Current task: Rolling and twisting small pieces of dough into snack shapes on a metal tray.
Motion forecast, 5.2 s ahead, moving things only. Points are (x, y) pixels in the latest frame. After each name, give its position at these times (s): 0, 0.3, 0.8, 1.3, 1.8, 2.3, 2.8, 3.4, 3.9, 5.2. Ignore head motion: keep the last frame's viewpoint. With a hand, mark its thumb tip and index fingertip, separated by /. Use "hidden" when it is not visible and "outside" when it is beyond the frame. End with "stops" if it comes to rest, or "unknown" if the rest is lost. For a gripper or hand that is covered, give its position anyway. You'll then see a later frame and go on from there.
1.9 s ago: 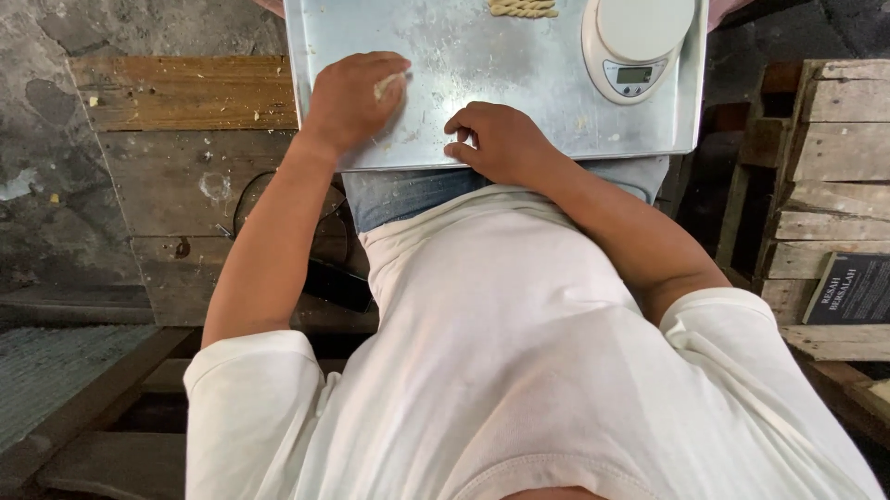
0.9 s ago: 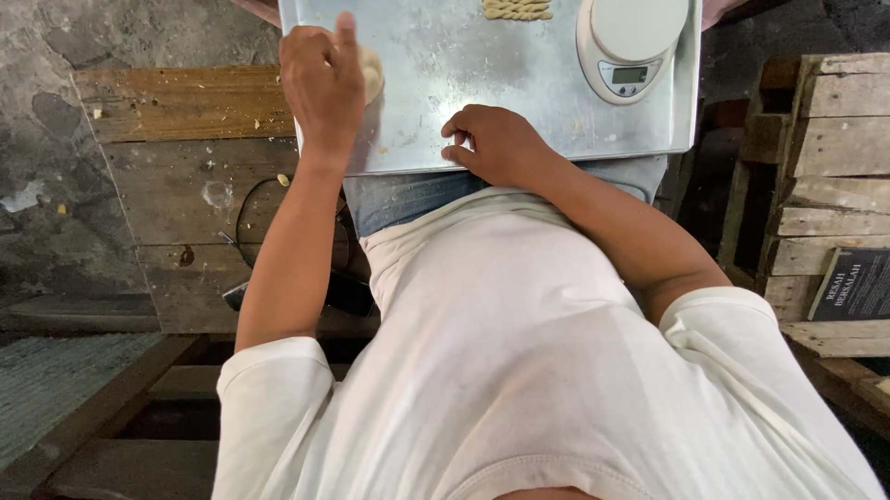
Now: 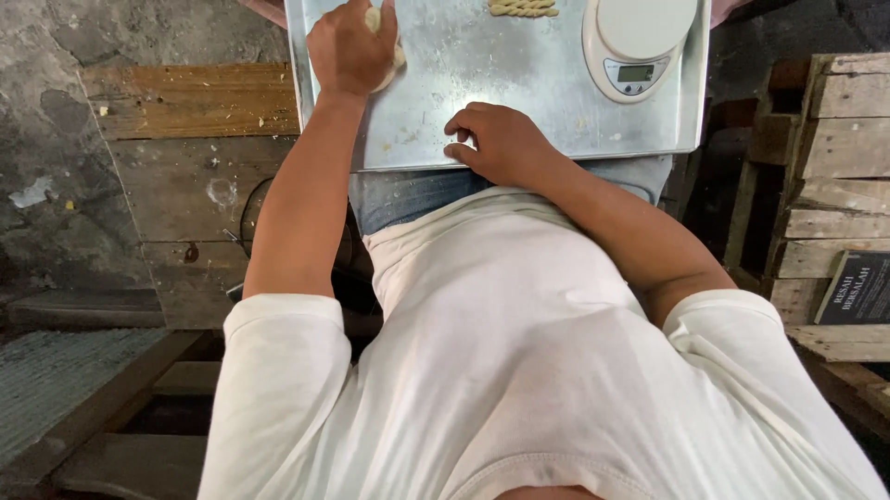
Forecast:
large dough lump: (381, 42) (376, 52) (415, 107) (391, 46) (368, 55) (390, 34) (378, 7) (385, 50) (396, 36) (398, 67)
left hand: (388, 5)/(367, 37) (388, 38)/(354, 3) (436, 106)/(423, 99) (397, 6)/(390, 34) (361, 22)/(343, 38) (405, 8)/(391, 33) outside/(377, 12) (404, 38)/(396, 38) outside outside/(378, 56)

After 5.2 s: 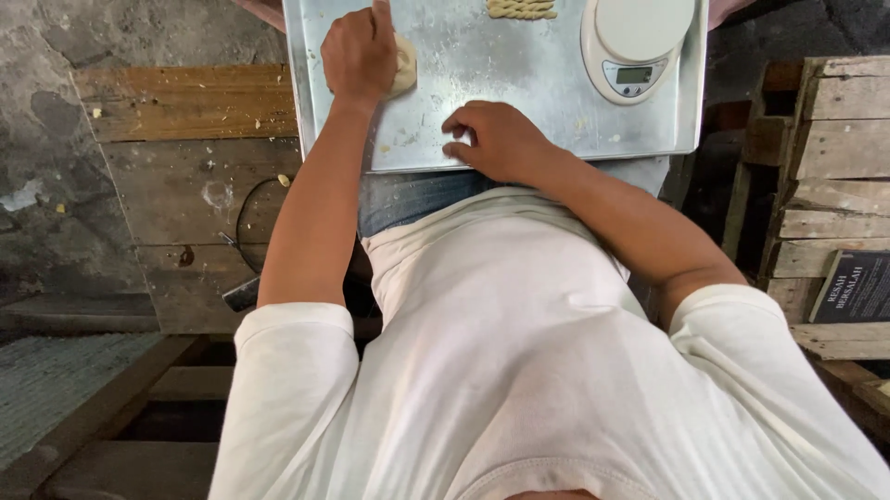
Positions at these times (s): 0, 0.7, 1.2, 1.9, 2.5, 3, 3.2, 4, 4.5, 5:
large dough lump: (398, 65) (397, 71) (390, 89) (363, 89) (363, 89) (363, 89) (363, 89) (373, 82) (366, 87) (366, 87)
small dough piece: hidden hidden (493, 126) (511, 111) (533, 101) (623, 47) (654, 28) (654, 28) (603, 65) (548, 105)
left hand: outside/(377, 55) (383, 3)/(381, 51) (379, 33)/(361, 74) (503, 118)/(511, 95) (492, 101)/(497, 95) (490, 96)/(489, 94) (433, 78)/(436, 82) (367, 62)/(362, 51) (411, 53)/(386, 34) (527, 120)/(538, 92)
right hand: (447, 145)/(448, 132) (426, 80)/(432, 83) (488, 118)/(487, 120) (510, 118)/(519, 102) (526, 106)/(528, 92) (651, 24)/(657, 30) (691, 13)/outside (706, 13)/(709, 3) unknown

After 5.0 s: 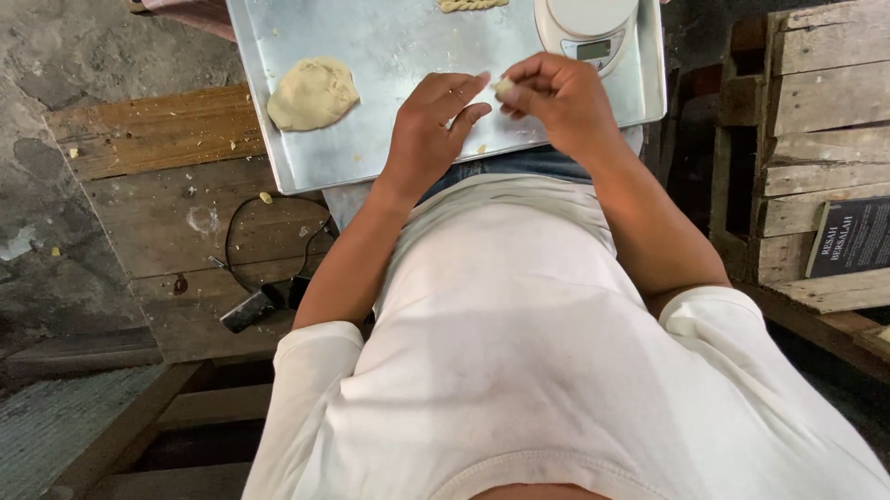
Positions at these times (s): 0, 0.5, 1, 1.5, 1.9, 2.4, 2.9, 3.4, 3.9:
large dough lump: (313, 94) (313, 94) (328, 89) (330, 85) (370, 102) (363, 103) (362, 100) (367, 100) (325, 81)
small dough piece: (502, 89) (586, 8) (605, 7) (605, 7) (605, 7) (605, 7) (605, 7) (605, 7) (595, 8)
left hand: (484, 107)/(488, 77) (447, 104)/(443, 76) (358, 105)/(296, 53) (337, 98)/(317, 67) (375, 118)/(365, 84) (378, 118)/(367, 84) (374, 116)/(365, 85) (375, 116)/(362, 82) (334, 86)/(311, 64)
right hand: (499, 91)/(502, 86) (596, 0)/(591, 18) (498, 110)/(497, 90) (479, 128)/(480, 127) (464, 122)/(456, 103) (393, 107)/(406, 117) (387, 108)/(399, 116) (435, 85)/(425, 89) (590, 7)/outside

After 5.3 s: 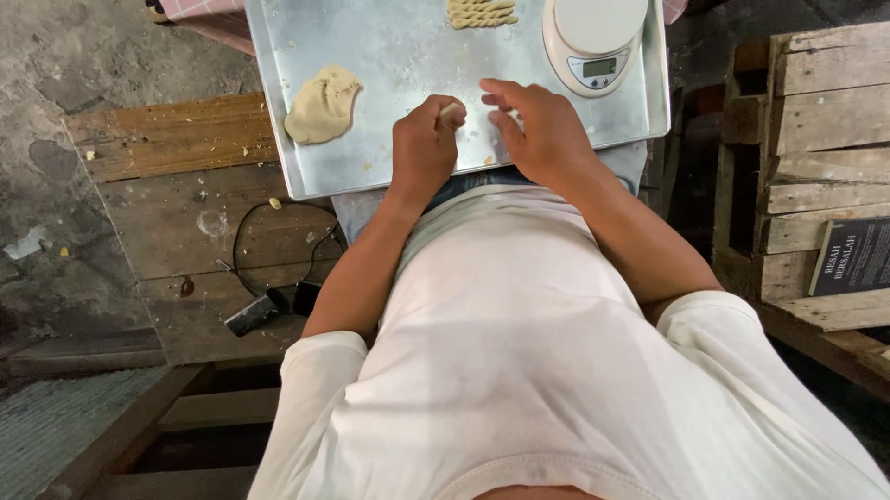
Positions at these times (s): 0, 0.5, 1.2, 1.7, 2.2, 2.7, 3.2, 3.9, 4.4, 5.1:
small dough piece: (452, 111) (475, 112) (468, 116) (471, 113) (467, 107) (463, 106) (473, 107) stops
left hand: (450, 113)/(462, 114) (461, 108)/(497, 109) (467, 102)/(477, 132) (469, 110)/(485, 108) (464, 102)/(485, 117) (463, 101)/(475, 111) (471, 109)/(486, 104) (469, 107)/(482, 118) (471, 102)/(485, 129) (471, 110)/(471, 95)
right hand: (495, 116)/(483, 82) (500, 111)/(471, 95) (472, 111)/(460, 95) (474, 107)/(457, 98) (483, 106)/(469, 96) (466, 121)/(462, 68) (477, 99)/(467, 99) (473, 111)/(473, 109) stops

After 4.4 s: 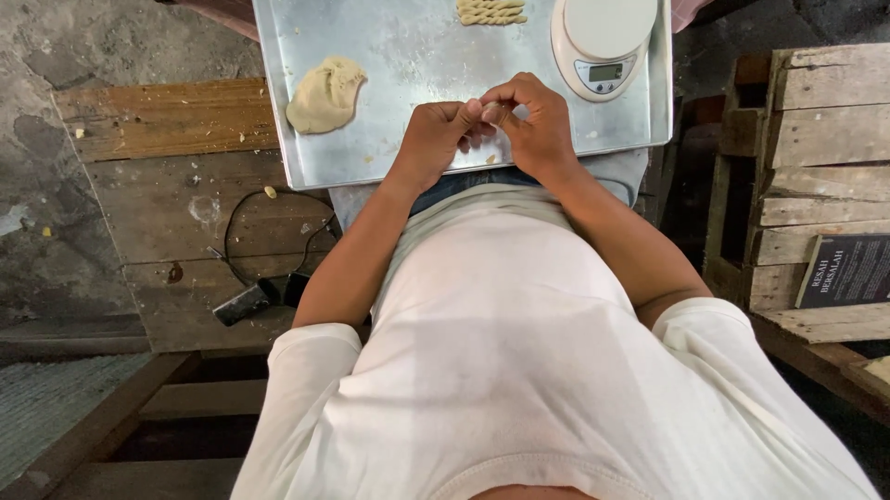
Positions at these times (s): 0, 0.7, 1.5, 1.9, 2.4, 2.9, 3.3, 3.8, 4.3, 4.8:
large dough lump: (325, 96) (325, 96) (325, 96) (315, 94) (313, 91) (317, 89) (316, 92) (318, 90) (323, 89) (306, 79)
left hand: (481, 99)/(492, 128) (480, 108)/(480, 92) (484, 116)/(478, 92) (363, 74)/(340, 35) (379, 78)/(352, 39) (381, 75)/(348, 38) (380, 75)/(345, 36) (370, 85)/(346, 40) (347, 81)/(347, 55) (304, 73)/(308, 50)
right hand: (481, 107)/(484, 108) (480, 105)/(482, 103) (478, 103)/(470, 97) (415, 93)/(416, 32) (360, 51)/outside (371, 39)/outside (409, 128)/(407, 62) (370, 52)/outside (370, 35)/outside (400, 122)/(399, 56)

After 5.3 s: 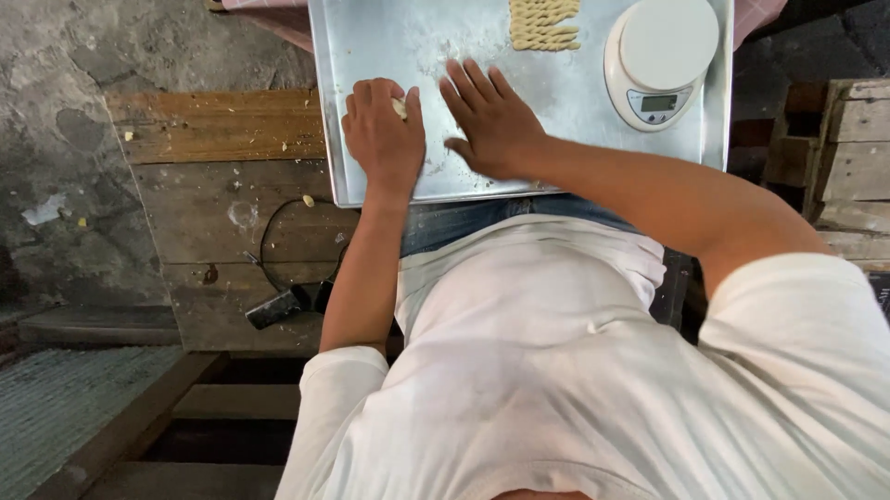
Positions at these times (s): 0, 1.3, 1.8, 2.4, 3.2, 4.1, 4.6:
large dough lump: (392, 108) (383, 133) stops
small dough piece: hidden (487, 112) (492, 116) (498, 120) (502, 115) (502, 117) (506, 126)
left hand: (411, 91)/(400, 98) (477, 109)/(473, 65) (479, 120)/(477, 78) (494, 163)/(488, 123) (489, 153)/(483, 114) (495, 150)/(489, 110) (498, 164)/(487, 125)
right hand: (446, 142)/(442, 81) (486, 107)/(481, 60) (498, 120)/(493, 75) (514, 164)/(509, 123) (524, 150)/(524, 107) (508, 146)/(512, 100) (520, 162)/(525, 118)

